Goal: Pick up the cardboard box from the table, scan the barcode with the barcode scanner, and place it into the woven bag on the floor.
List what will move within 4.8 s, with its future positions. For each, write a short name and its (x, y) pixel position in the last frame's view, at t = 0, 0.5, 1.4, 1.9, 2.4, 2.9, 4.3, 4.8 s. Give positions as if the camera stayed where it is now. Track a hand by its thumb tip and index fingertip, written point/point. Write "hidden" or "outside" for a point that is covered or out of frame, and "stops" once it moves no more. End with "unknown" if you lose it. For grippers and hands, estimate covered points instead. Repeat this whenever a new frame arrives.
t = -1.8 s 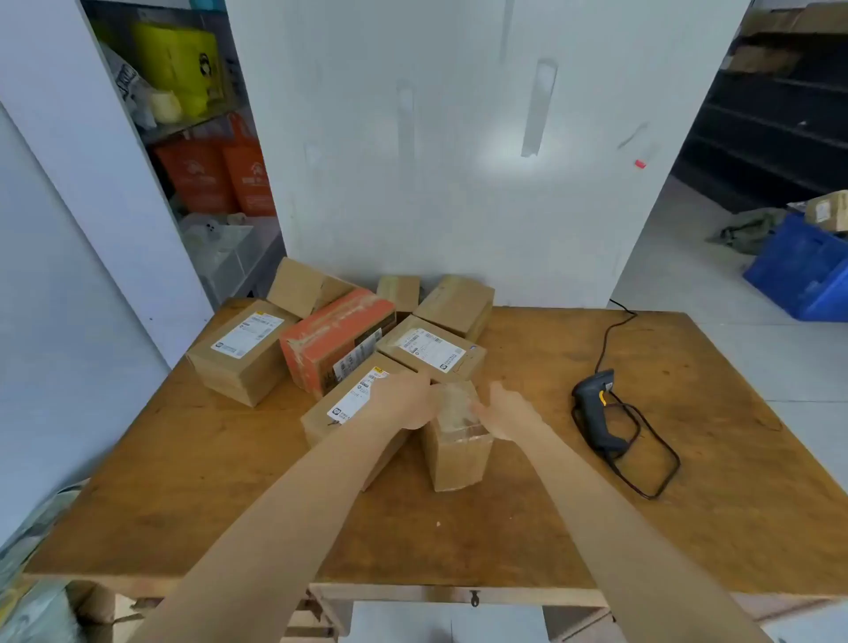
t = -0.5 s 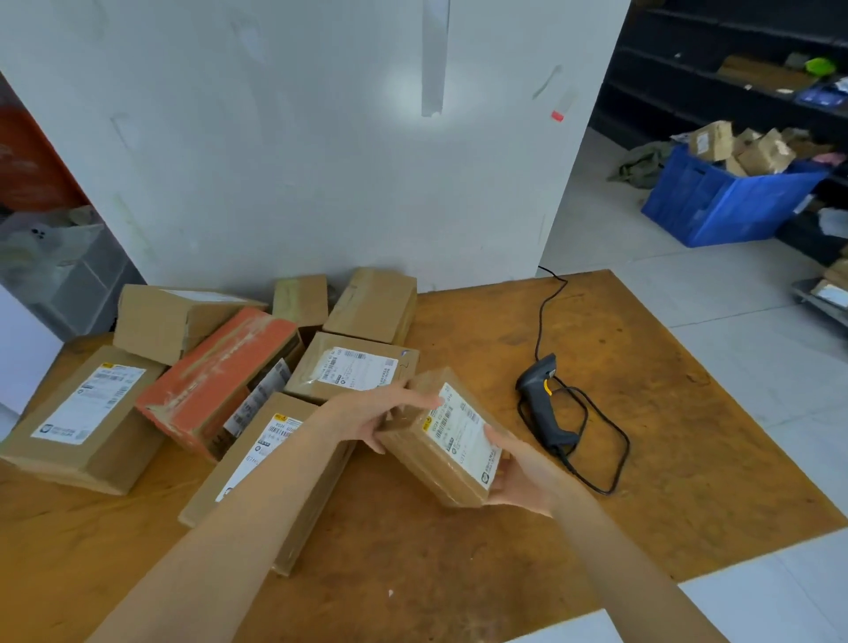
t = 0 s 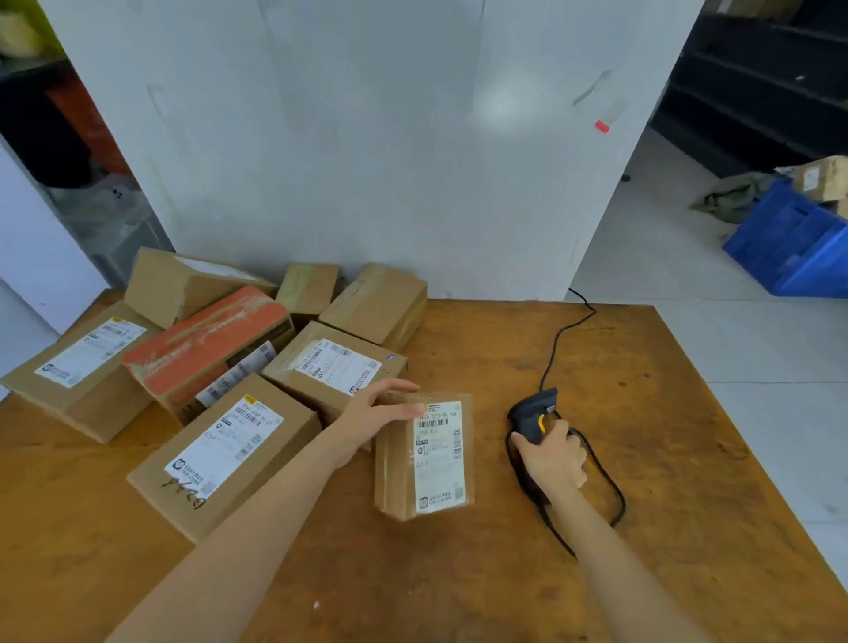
small taped cardboard box: (424, 455) (421, 426) (417, 374) (416, 379) (406, 391) (366, 416) outside outside
black corded barcode scanner: (533, 431) (511, 409) (484, 436) (487, 442) (510, 424) (490, 448) hidden hidden
left hand: (427, 406)/(423, 388) (393, 370)/(395, 377) (385, 332)/(388, 330) (383, 336)/(386, 336) (369, 342)/(370, 346) (319, 366)/(322, 377) outside outside
right hand: (513, 432)/(552, 429) (493, 411)/(514, 396) (478, 453)/(476, 461) (485, 460)/(481, 470) (488, 440)/(515, 430) (469, 464)/(501, 439) outside outside

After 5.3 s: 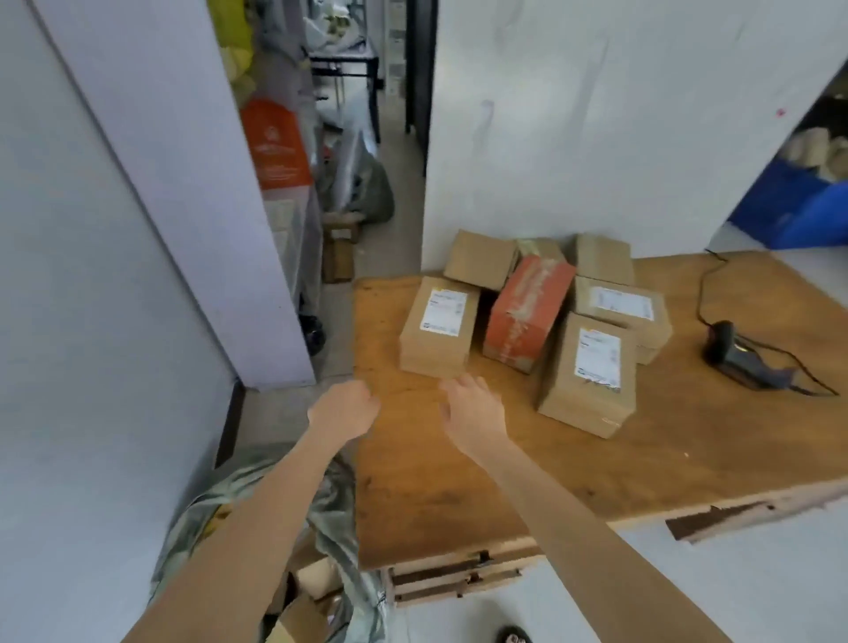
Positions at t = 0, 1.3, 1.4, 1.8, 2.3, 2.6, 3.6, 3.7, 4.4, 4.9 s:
long cardboard box with handwriting: (590, 374) (646, 383) (650, 384) (686, 381) (715, 384) (722, 383) (770, 374) (772, 373) (760, 374) (767, 355)
black corded barcode scanner: (742, 358) (742, 358) (742, 358) (742, 358) (729, 358) (781, 345) outside outside (757, 391) (768, 402)
left hand: (369, 395)/(358, 414) (657, 393)/(614, 377) (661, 395)/(611, 378) (714, 395)/(651, 375) (757, 397)/(686, 388) (769, 397)/(690, 390) (822, 396)/(732, 377) (826, 395)/(732, 376) (814, 394)/(710, 388) (796, 370)/(730, 366)
right hand: (444, 399)/(440, 381) (686, 396)/(700, 375) (691, 393)/(703, 377) (755, 372)/(750, 370) (741, 370)/(743, 352) (787, 338)/(779, 335) outside outside (794, 411)/(793, 386) (795, 354)/(782, 341)

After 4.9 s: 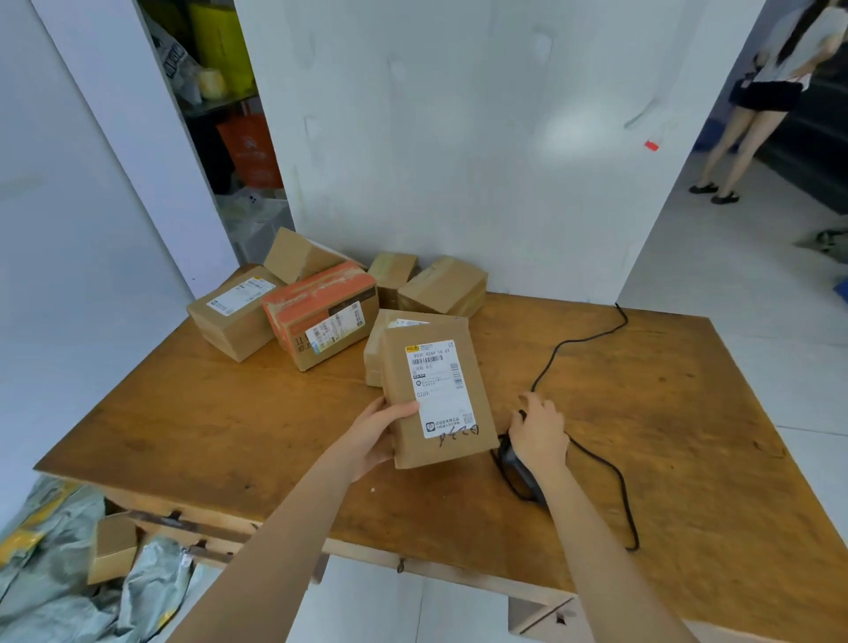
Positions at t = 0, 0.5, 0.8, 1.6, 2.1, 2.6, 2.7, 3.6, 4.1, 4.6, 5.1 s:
long cardboard box with handwriting: (439, 392) (448, 365) (299, 361) outside outside outside outside hidden hidden hidden hidden
wide cardboard box with white label: (394, 334) (394, 334) (394, 334) (394, 334) (394, 334) (394, 334) (394, 334) (394, 334) (417, 350) (428, 355) (415, 368)
left hand: (424, 409)/(408, 396) (424, 365)/(401, 351) (260, 367)/(249, 359) outside outside outside outside (298, 399)/(318, 370) (382, 341)/(377, 329) (399, 338)/(379, 338) (386, 336)/(372, 327)
right hand: (515, 409)/(522, 394) (468, 379)/(486, 354) (323, 374)/(346, 338) outside outside outside outside/(15, 363) (351, 429)/(371, 417) (446, 360)/(457, 348) (447, 357)/(459, 336) (437, 391)/(452, 374)

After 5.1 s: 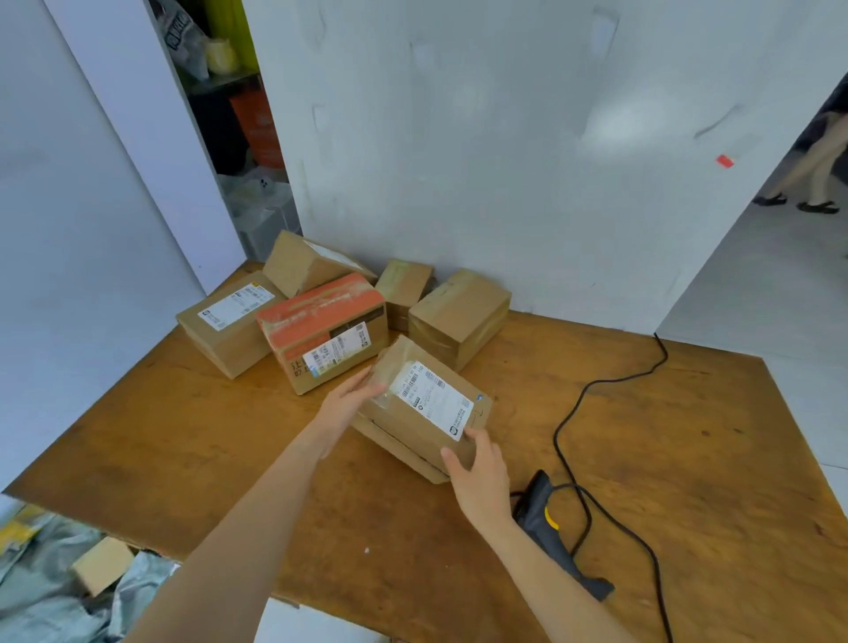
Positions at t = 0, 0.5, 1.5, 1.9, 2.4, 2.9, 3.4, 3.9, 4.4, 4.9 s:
wide cardboard box with white label: (421, 407) (441, 407) (472, 401) (475, 408) (468, 407) (460, 408) (436, 430) (392, 376) (109, 458) outside
black corded barcode scanner: (550, 533) (544, 525) (533, 451) (509, 448) (513, 445) (562, 463) (545, 468) (561, 492) stops
left hand: (388, 379)/(375, 361) (421, 368)/(398, 348) (470, 352)/(437, 331) (468, 356)/(442, 337) (464, 355)/(439, 337) (448, 363)/(430, 349) (416, 386)/(404, 381) (324, 406)/(314, 403) outside outside
right hand: (444, 448)/(462, 425) (524, 527)/(560, 492) (528, 457)/(530, 440) (511, 455)/(496, 452) (516, 453)/(500, 448) (538, 473)/(571, 472) (532, 479)/(564, 464) (423, 443)/(451, 409) (8, 553)/(40, 499) outside

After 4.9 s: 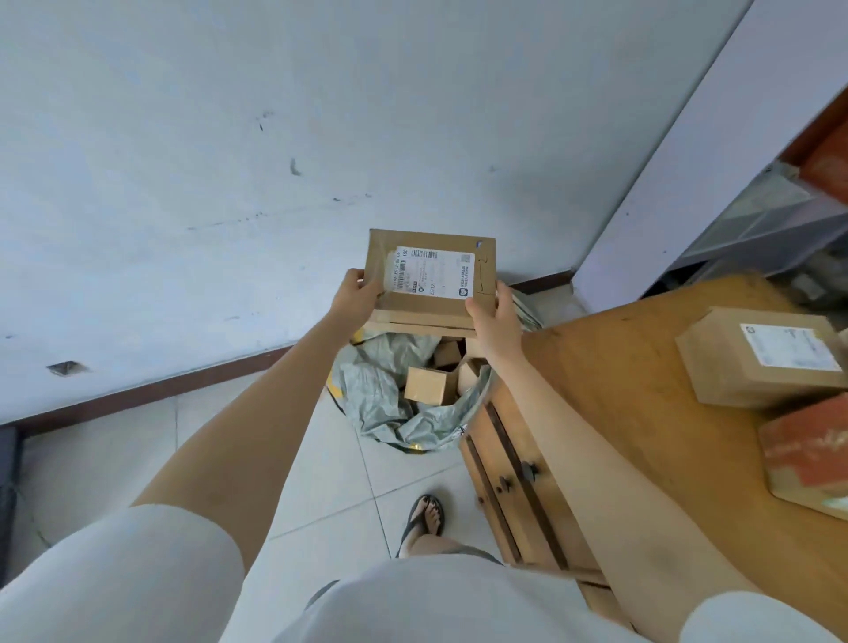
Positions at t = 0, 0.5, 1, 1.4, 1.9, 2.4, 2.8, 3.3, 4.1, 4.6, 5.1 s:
wide cardboard box with white label: (429, 281) (456, 270) (415, 348) stops
orange-sided cardboard box: (808, 453) (808, 453) (808, 453) (808, 453) (808, 453) outside outside (831, 525) outside outside outside
left hand: (379, 279)/(374, 277) (406, 225)/(403, 221) (428, 208)/(437, 216) (523, 232)/(535, 233) (716, 399)/(731, 391) outside outside outside outside outside outside
right hand: (467, 298)/(476, 278) (474, 234)/(488, 221) (474, 228)/(487, 222) (555, 265)/(571, 264) (774, 516)/(809, 502) outside outside outside outside outside outside

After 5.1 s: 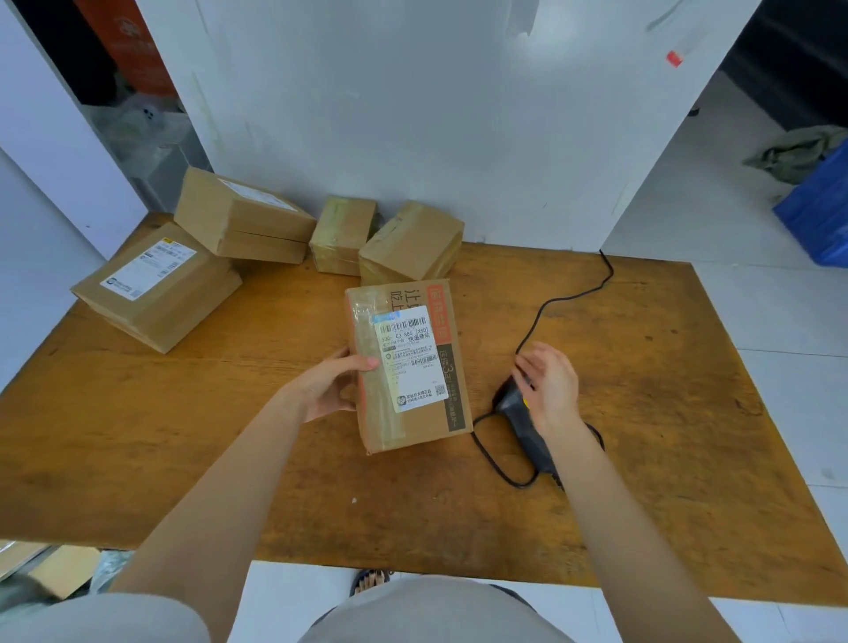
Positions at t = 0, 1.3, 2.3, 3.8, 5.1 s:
orange-sided cardboard box: (408, 365) (400, 356) (404, 355) (407, 356) (330, 378)
black corded barcode scanner: (526, 424) (451, 370) (442, 374) (504, 382) (498, 433)
left hand: (384, 370)/(378, 347) (383, 358)/(358, 333) (382, 358)/(359, 332) (379, 361)/(354, 335) (264, 374)/(276, 384)
right hand: (531, 355)/(530, 346) (447, 381)/(433, 366) (436, 384)/(430, 396) (479, 391)/(501, 385) (358, 379)/(362, 361)

